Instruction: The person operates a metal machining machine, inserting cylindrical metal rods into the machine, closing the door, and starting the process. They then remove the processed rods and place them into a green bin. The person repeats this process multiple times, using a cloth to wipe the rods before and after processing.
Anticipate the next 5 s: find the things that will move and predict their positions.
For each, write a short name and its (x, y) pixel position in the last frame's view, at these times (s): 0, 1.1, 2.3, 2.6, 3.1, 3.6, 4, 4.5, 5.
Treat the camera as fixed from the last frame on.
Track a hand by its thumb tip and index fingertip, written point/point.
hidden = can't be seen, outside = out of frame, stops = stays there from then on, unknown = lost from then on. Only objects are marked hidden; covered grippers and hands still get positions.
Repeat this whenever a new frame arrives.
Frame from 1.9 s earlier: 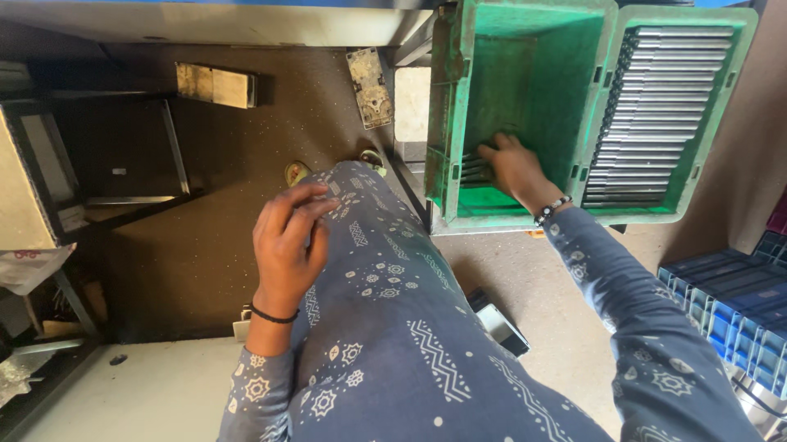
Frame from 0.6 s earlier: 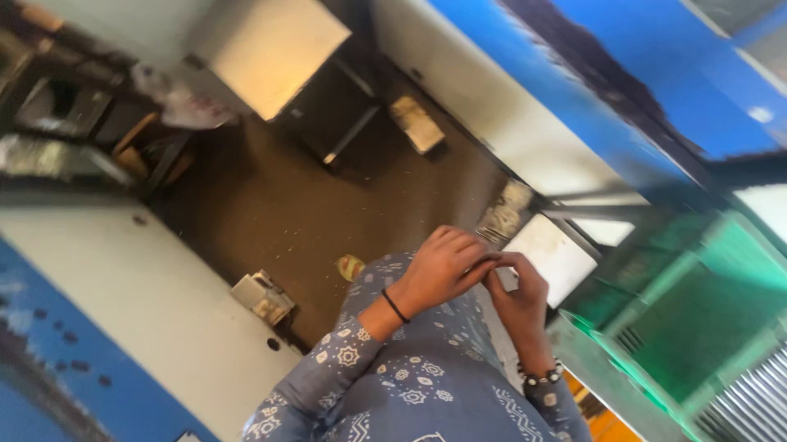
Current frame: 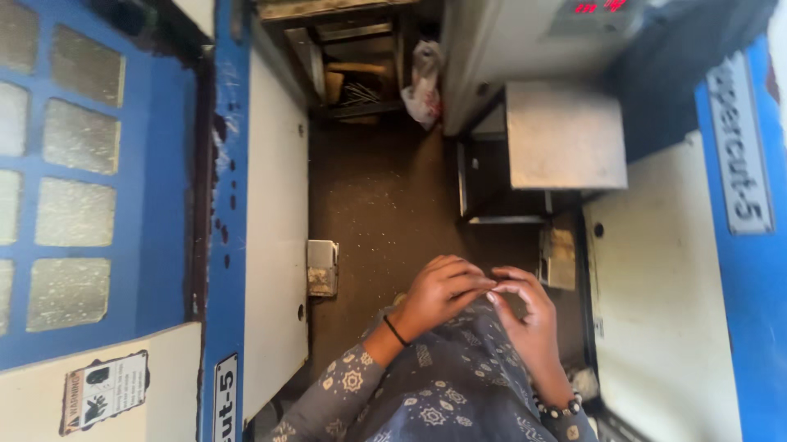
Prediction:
dull unmachined metal rod: hidden hidden hidden outside outside (273, 73) (278, 83) (105, 22) (125, 95)
left hand: (483, 292)/(489, 283) (365, 61)/(365, 51) outside (249, 26)/(245, 20) (218, 42)/(211, 44) (279, 80)/(269, 75) (254, 101)/(250, 98) outside/(81, 6) (141, 16)/(135, 29)
right hand: (491, 297)/(496, 289) (382, 71)/(378, 72) outside outside outside (269, 62)/(259, 71) (254, 69)/(249, 75) (95, 6)/(79, 13) (115, 89)/(107, 106)

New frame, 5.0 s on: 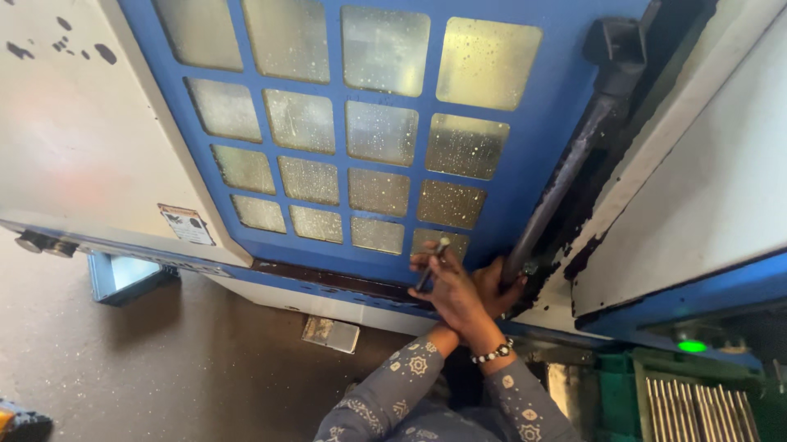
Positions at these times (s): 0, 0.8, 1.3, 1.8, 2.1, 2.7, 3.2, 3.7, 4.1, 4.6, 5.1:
blue sliding machine door with windows: (341, 160) (341, 160) (341, 160) (341, 160) (341, 160) (346, 162) (352, 160) (360, 164) (350, 158) (334, 150) (377, 147)
dull unmachined metal rod: (432, 264) (450, 263) (446, 266) (450, 271) (448, 272) (442, 284) (432, 284) (440, 281) (413, 283) hidden hidden
left hand: (521, 279)/(511, 270) (523, 285)/(504, 259) (526, 286)/(513, 273) (529, 287)/(516, 274) (529, 288)/(517, 276) (527, 284)/(512, 270) (530, 287)/(515, 270) (537, 291)/(524, 267) (524, 282)/(512, 258) (507, 271)/(493, 247) (486, 262)/(473, 243)
right hand: (433, 260)/(426, 248) (480, 247)/(443, 255) (467, 249)/(440, 256) (468, 254)/(444, 261) (471, 254)/(441, 262) (465, 264)/(437, 294) (457, 256)/(425, 280) (460, 257)/(430, 271) (406, 273)/(411, 288) (389, 281)/(394, 295) (393, 288)/(399, 314)

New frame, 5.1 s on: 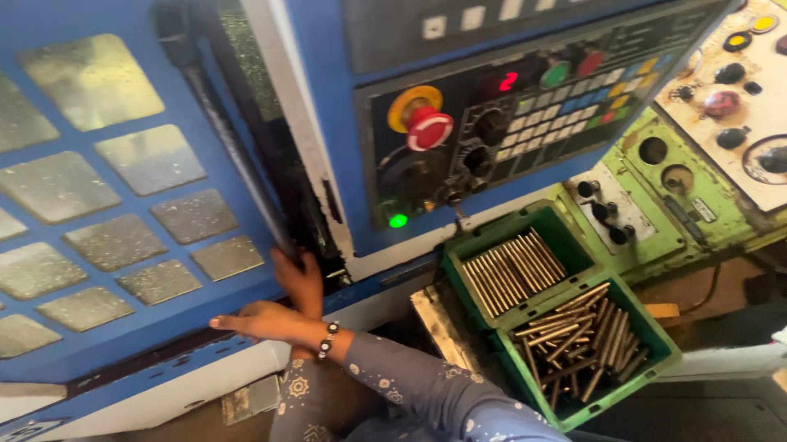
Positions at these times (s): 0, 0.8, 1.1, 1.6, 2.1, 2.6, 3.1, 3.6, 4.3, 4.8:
blue sliding machine door with windows: (135, 203) (150, 199) (157, 193) (121, 202) (110, 207) (115, 205) (115, 207) (31, 235) (83, 226) (73, 244)
dull unmachined metal rod: hidden hidden hidden (254, 306) (267, 306) (240, 292) (241, 291) (252, 295) (198, 328) (194, 329)
left hand: (303, 248)/(281, 239) (313, 239)/(297, 235) (321, 237)/(309, 237) (334, 240)/(318, 230) (343, 238)/(329, 226) (347, 244)/(335, 230) (345, 245)/(332, 227) (348, 243)/(333, 225) (313, 264)/(295, 247) (313, 267)/(292, 260)
right hand: (208, 321)/(242, 340) (218, 313)/(253, 338) (235, 297)/(259, 327) (241, 282)/(245, 311) (241, 272)/(247, 300) (228, 284)/(236, 303) (225, 278)/(231, 297) (231, 266)/(233, 286) (180, 317)/(187, 331) (178, 318)/(183, 335)

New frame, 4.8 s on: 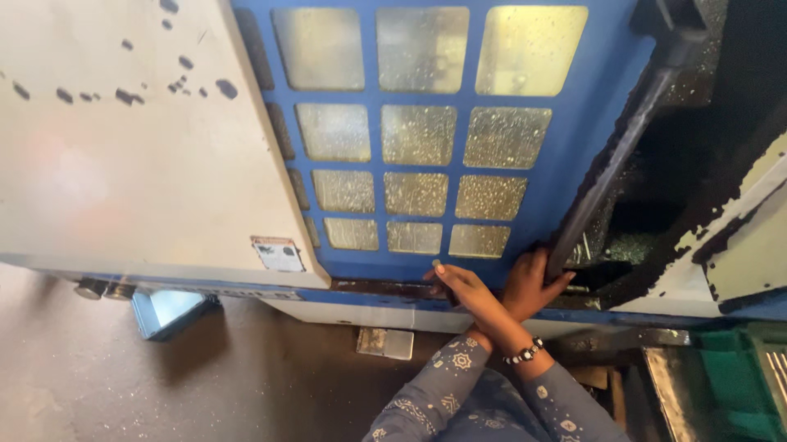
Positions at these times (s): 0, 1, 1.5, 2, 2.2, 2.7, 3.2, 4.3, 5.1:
blue sliding machine door with windows: (378, 166) (371, 181) (331, 180) (278, 180) (275, 180) (277, 203) (263, 220) (314, 195) (376, 260)
dull unmachined metal rod: (444, 282) (459, 272) (529, 269) (409, 199) (432, 204) (417, 191) (410, 185) hidden hidden
shiny machined metal rod: hidden hidden hidden hidden (432, 189) (432, 201) (424, 221) (662, 344) outside
left hand: (572, 276)/(548, 257) (560, 299)/(551, 285) (470, 278)/(459, 281) (377, 259)/(370, 268) (372, 266)/(364, 272) (372, 278)/(363, 281) (369, 287)/(362, 294) (351, 236)/(342, 242) (385, 211)/(370, 210)
right hand: (440, 268)/(428, 281) (496, 256)/(461, 285) (547, 251)/(528, 267) (414, 169)/(399, 171) (469, 187)/(452, 182) (432, 185)/(429, 186) (412, 198)/(435, 182) (664, 344)/(651, 331) outside

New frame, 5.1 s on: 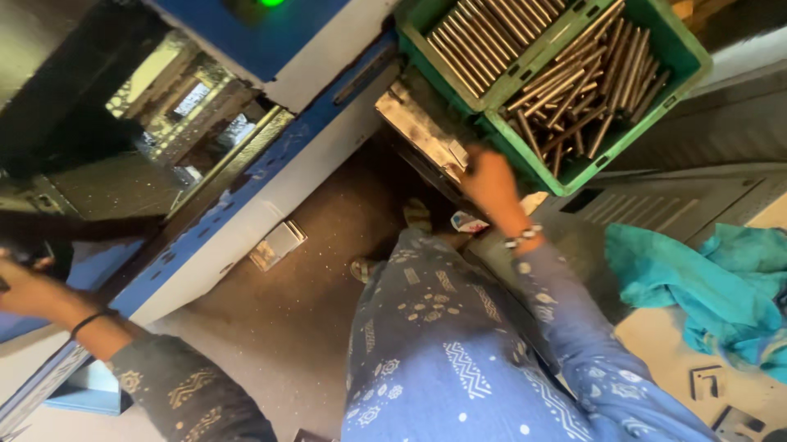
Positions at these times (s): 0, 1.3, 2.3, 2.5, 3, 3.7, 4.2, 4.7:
blue sliding machine door with windows: (55, 273) (105, 195) stops
shiny machined metal rod: (469, 166) (473, 182) (464, 171) (463, 169) (458, 179) outside (482, 12) (508, 2)
small dark metal gauge plate: hidden (451, 175) (446, 164) (447, 162) (450, 170) (426, 147) hidden hidden
left hand: outside (467, 154)/(433, 137) (440, 164)/(439, 157) (438, 166)/(439, 158) (442, 171)/(445, 162) (437, 146)/(428, 130) (384, 176)/(383, 169) (369, 183)/(372, 183)
right hand: (443, 162)/(460, 150) (459, 176)/(468, 168) (465, 171)/(465, 167) (464, 169)/(464, 163) (456, 175)/(454, 183) (483, 1)/outside (459, 41)/(446, 2) (578, 72)/(591, 70)

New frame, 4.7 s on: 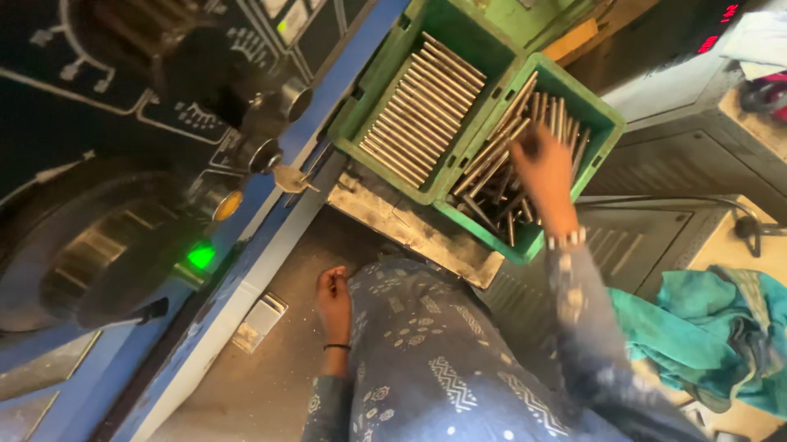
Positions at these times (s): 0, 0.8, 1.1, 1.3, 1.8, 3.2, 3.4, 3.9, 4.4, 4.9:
left hand: (339, 268)/(342, 266) (324, 392)/(325, 389) outside outside outside outside outside outside outside outside
right hand: (511, 141)/(522, 137) (315, 388)/(307, 385) outside outside outside outside outside outside outside outside

